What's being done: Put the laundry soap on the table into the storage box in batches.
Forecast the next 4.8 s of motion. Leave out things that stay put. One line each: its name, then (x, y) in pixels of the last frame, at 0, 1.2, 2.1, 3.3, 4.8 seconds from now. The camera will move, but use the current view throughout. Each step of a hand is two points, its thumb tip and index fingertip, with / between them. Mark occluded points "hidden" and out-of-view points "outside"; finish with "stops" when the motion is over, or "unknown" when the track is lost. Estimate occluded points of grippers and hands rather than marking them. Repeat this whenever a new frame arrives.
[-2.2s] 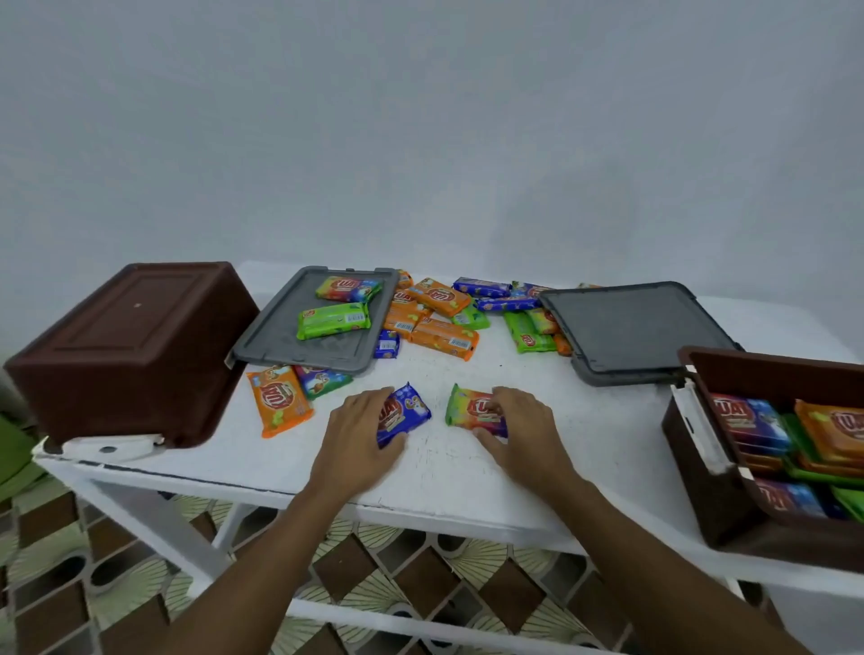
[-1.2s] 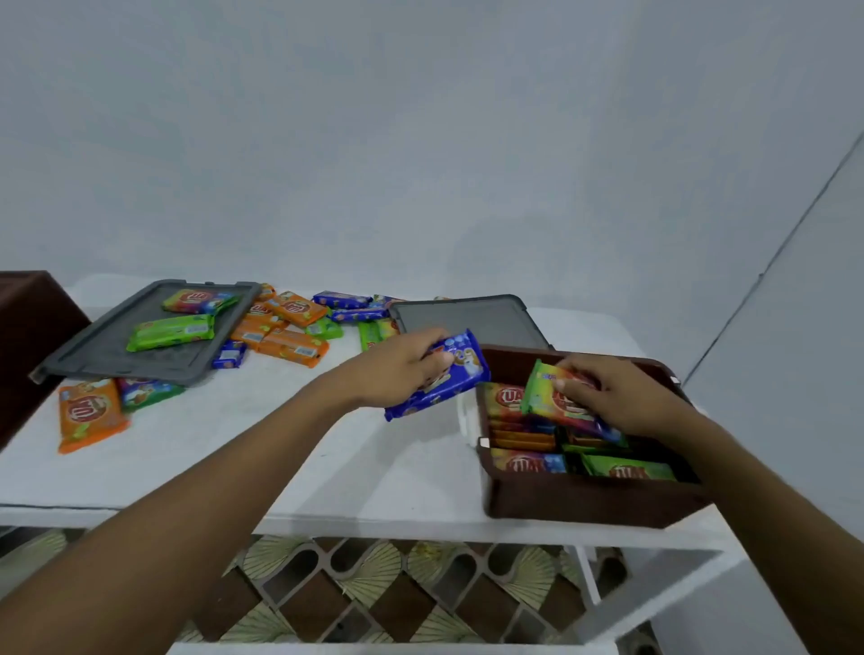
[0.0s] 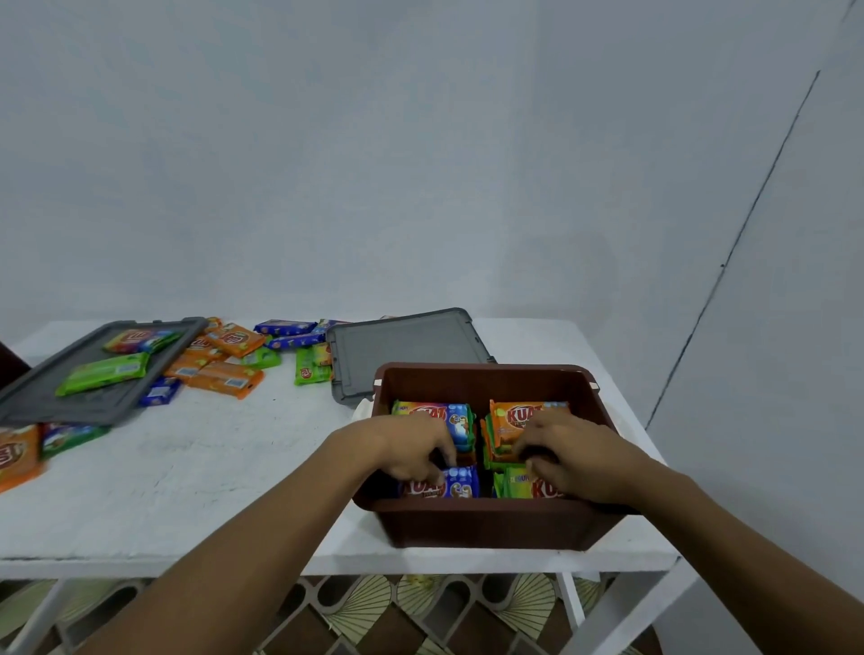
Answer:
rainbow soap packet: (529, 483) (553, 496) stops
blue soap packet: (297, 340) (297, 340) (305, 343) (431, 380) (434, 409)
rainbow soap packet: (321, 354) (321, 354) (329, 357) (516, 395) (531, 412)
gray plastic lid: (408, 344) (434, 344) (440, 339) stops
left hand: (446, 474)/(459, 461) (377, 362)/(384, 355) (300, 358)/(301, 341) (431, 362)/(421, 352) (380, 363)/(377, 364)
right hand: (525, 457)/(507, 446) (416, 343)/(403, 342) (327, 365)/(332, 343) (521, 419)/(506, 370) (473, 375)/(487, 379)

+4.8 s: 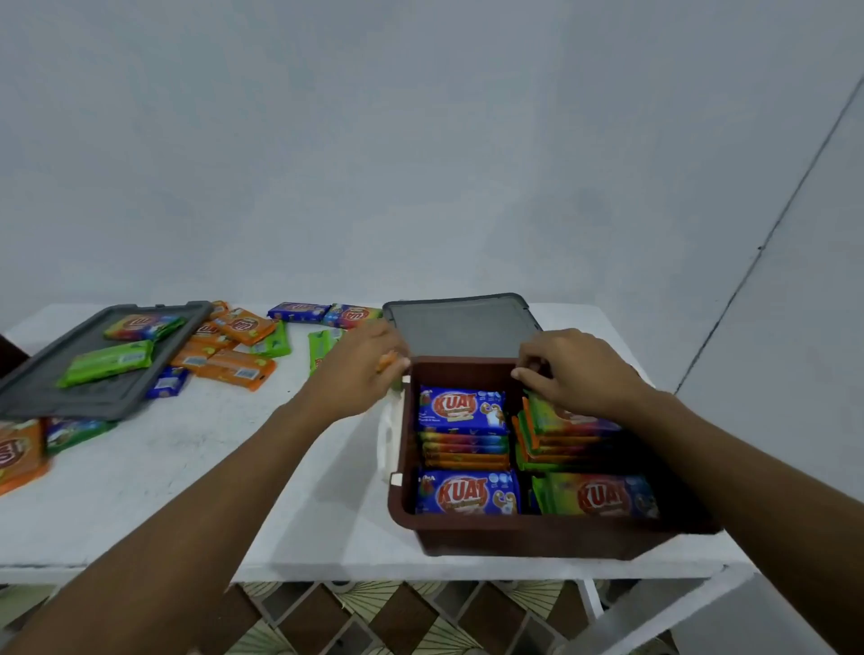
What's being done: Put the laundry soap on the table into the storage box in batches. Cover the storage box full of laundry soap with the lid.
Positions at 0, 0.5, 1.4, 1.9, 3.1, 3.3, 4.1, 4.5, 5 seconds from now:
green soap packet: (321, 347) (326, 348) (269, 355) (343, 333) (463, 486) stops
orange soap packet: hidden (352, 325) (344, 321) (471, 306) (585, 486) (584, 485) (599, 501) stops
gray plastic lid: (463, 328) (463, 328) (463, 328) (463, 328) (463, 328) (463, 328) (473, 329) (472, 311) (506, 282)
left hand: (409, 359)/(404, 358) (331, 380)/(329, 358) (264, 341)/(272, 323) (379, 326)/(360, 298) (504, 476)/(498, 478) (502, 473)/(498, 458) (414, 315)/(408, 326) (403, 297)/(395, 287) (399, 270)/(402, 260)
right hand: (512, 372)/(526, 377) (380, 357)/(368, 336) (348, 312)/(347, 318) (471, 276)/(451, 286) (590, 461)/(563, 461) (587, 451)/(561, 451) (534, 325)/(529, 322) (525, 285)/(545, 278) (597, 279)/(591, 265)

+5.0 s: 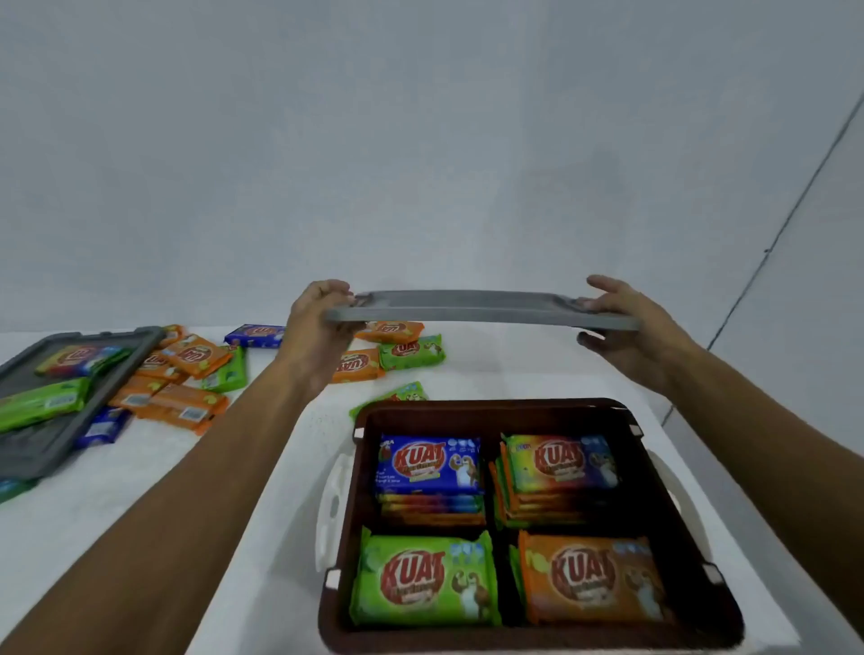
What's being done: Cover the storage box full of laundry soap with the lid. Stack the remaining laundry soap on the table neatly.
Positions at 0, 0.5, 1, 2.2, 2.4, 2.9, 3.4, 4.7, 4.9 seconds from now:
gray plastic lid: (479, 309) (506, 464) (504, 480) (503, 474) (501, 473) (520, 465) stops
green soap packet: (391, 398) (391, 398) (391, 398) (391, 398) (391, 398) (391, 398) (391, 398) (391, 398) (227, 455)
green soap packet: (412, 352) (412, 352) (412, 352) (412, 352) (412, 352) (412, 352) (412, 352) (348, 395) (311, 422)
orange soap packet: (355, 365) (355, 365) (355, 365) (355, 365) (355, 365) (355, 365) (355, 365) (275, 395) (249, 417)
orange soap packet: (390, 331) (390, 331) (390, 331) (390, 331) (390, 331) (390, 331) (390, 331) (296, 365) (277, 386)
blue soap packet: (257, 335) (257, 335) (257, 335) (257, 335) (257, 335) (257, 335) (257, 335) (214, 322) (222, 324)
rainbow soap packet: (317, 339) (317, 339) (317, 339) (317, 339) (317, 339) (317, 339) (317, 339) (256, 347) (267, 354)
orange soap packet with barcode: (181, 406) (181, 406) (181, 406) (181, 406) (181, 406) (181, 406) (181, 406) (198, 413) (209, 420)
left hand: (352, 300)/(355, 289) (368, 483)/(378, 393) (375, 523)/(318, 438) (364, 469)/(370, 427) (386, 480)/(368, 412) (410, 519)/(394, 436) (291, 428)/(307, 405) (215, 349)/(227, 323) (244, 355)/(251, 330)
right hand: (585, 305)/(578, 285) (649, 497)/(625, 401) (667, 537)/(657, 452) (619, 502)/(638, 449) (588, 523)/(594, 461) (537, 519)/(543, 434) (409, 373)/(404, 364) (295, 403)/(299, 357) (271, 427)/(271, 376)

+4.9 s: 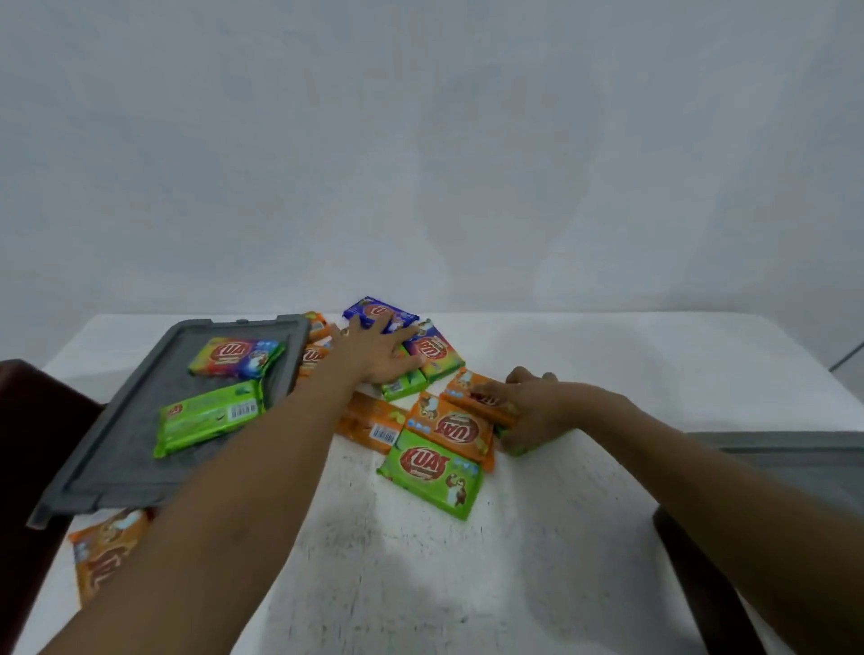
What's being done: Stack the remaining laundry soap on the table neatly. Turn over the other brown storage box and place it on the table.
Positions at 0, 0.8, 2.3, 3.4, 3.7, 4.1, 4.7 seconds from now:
brown storage box: (30, 466) (30, 466) (30, 466) outside outside outside (28, 396)
green soap packet: (432, 473) (396, 550) stops
green soap packet: (524, 438) (551, 461) (538, 485) stops
orange soap packet: (452, 429) (439, 502) stops
orange soap packet: (482, 396) (473, 457) (485, 469) stops
blue soap packet: (381, 315) (392, 350) stops
rainbow soap packet: (431, 350) (453, 397) stops
green soap packet: (402, 381) (414, 431) (426, 428) stops
orange soap packet with barcode: (371, 423) hidden (370, 442) stops
left hand: (424, 354)/(412, 323) (425, 444)/(410, 389) outside/(37, 473) outside outside outside outside
right hand: (495, 446)/(469, 383) (447, 485)/(465, 431) (127, 613)/(181, 537) outside/(37, 618) outside outside (90, 370)/(199, 328)

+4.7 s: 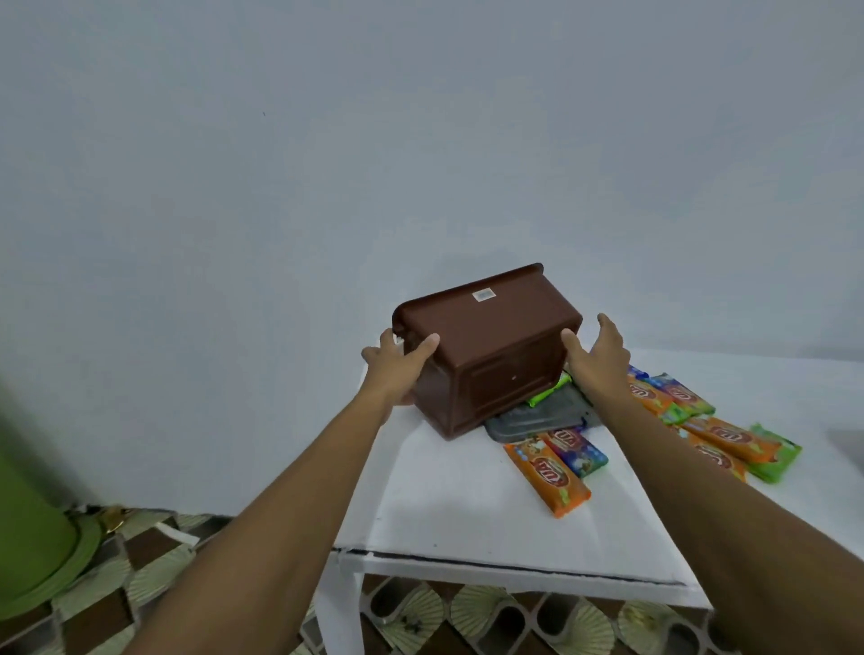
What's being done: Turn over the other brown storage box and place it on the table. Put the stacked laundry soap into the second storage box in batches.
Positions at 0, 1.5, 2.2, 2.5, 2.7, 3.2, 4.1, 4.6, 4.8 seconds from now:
brown storage box: (486, 348) (439, 438) stops
green soap packet: (688, 478) (688, 478) (687, 499) (705, 507) (688, 501) (686, 499) (691, 441) (434, 397) (402, 429)
green soap packet: (772, 454) (772, 454) (772, 454) (772, 454) (772, 451) (776, 456) (742, 455) (520, 377) (478, 432)
left hand: (436, 331)/(398, 326) (377, 378)/(362, 362) (674, 461)/(672, 440) (699, 526)/(702, 486) (698, 521)/(679, 473) (695, 521)/(666, 454) (698, 476)/(685, 409) (443, 424)/(443, 378) (403, 454)/(411, 413)
right hand: (566, 327)/(600, 314) (549, 390)/(542, 397) (708, 535)/(694, 494) (791, 509)/(778, 470) (787, 504)/(790, 460) (776, 497)/(776, 464) (760, 496)/(763, 435) (527, 406)/(523, 353) (479, 448)/(473, 412)

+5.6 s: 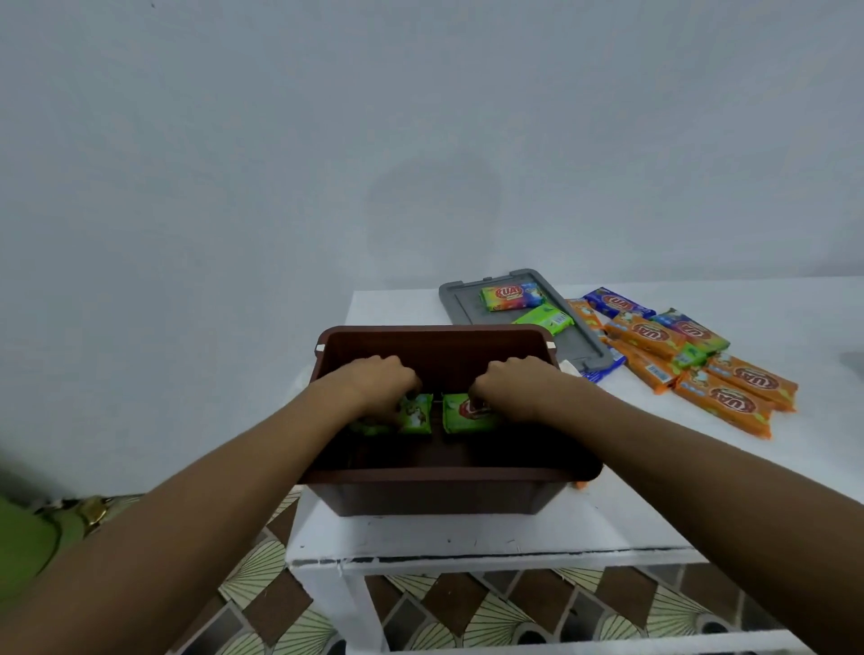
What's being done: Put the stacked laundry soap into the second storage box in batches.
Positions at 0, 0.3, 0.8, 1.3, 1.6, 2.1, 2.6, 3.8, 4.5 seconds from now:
orange soap packet: (724, 401) (724, 401) (714, 386) (763, 388) (750, 357) (692, 297) (527, 382) (474, 460) (485, 463)
orange soap packet: (647, 334) (647, 334) (646, 332) (637, 346) (650, 304) (575, 258) (412, 380) (386, 460) (384, 464)
left hand: (403, 422)/(415, 391) (482, 337)/(476, 335) (631, 327)/(630, 314) (647, 355)/(670, 317) (684, 303)/(669, 281) (579, 255)/(580, 231) (410, 374)/(403, 357) (390, 455)/(394, 447) (405, 423)/(422, 402)
right hand: (490, 403)/(476, 391) (566, 333)/(544, 334) (702, 407)/(710, 375) (742, 400)/(746, 364) (748, 343)/(742, 339) (692, 298)/(695, 274) (509, 366)/(495, 365) (493, 447)/(471, 444) (497, 408)/(474, 395)

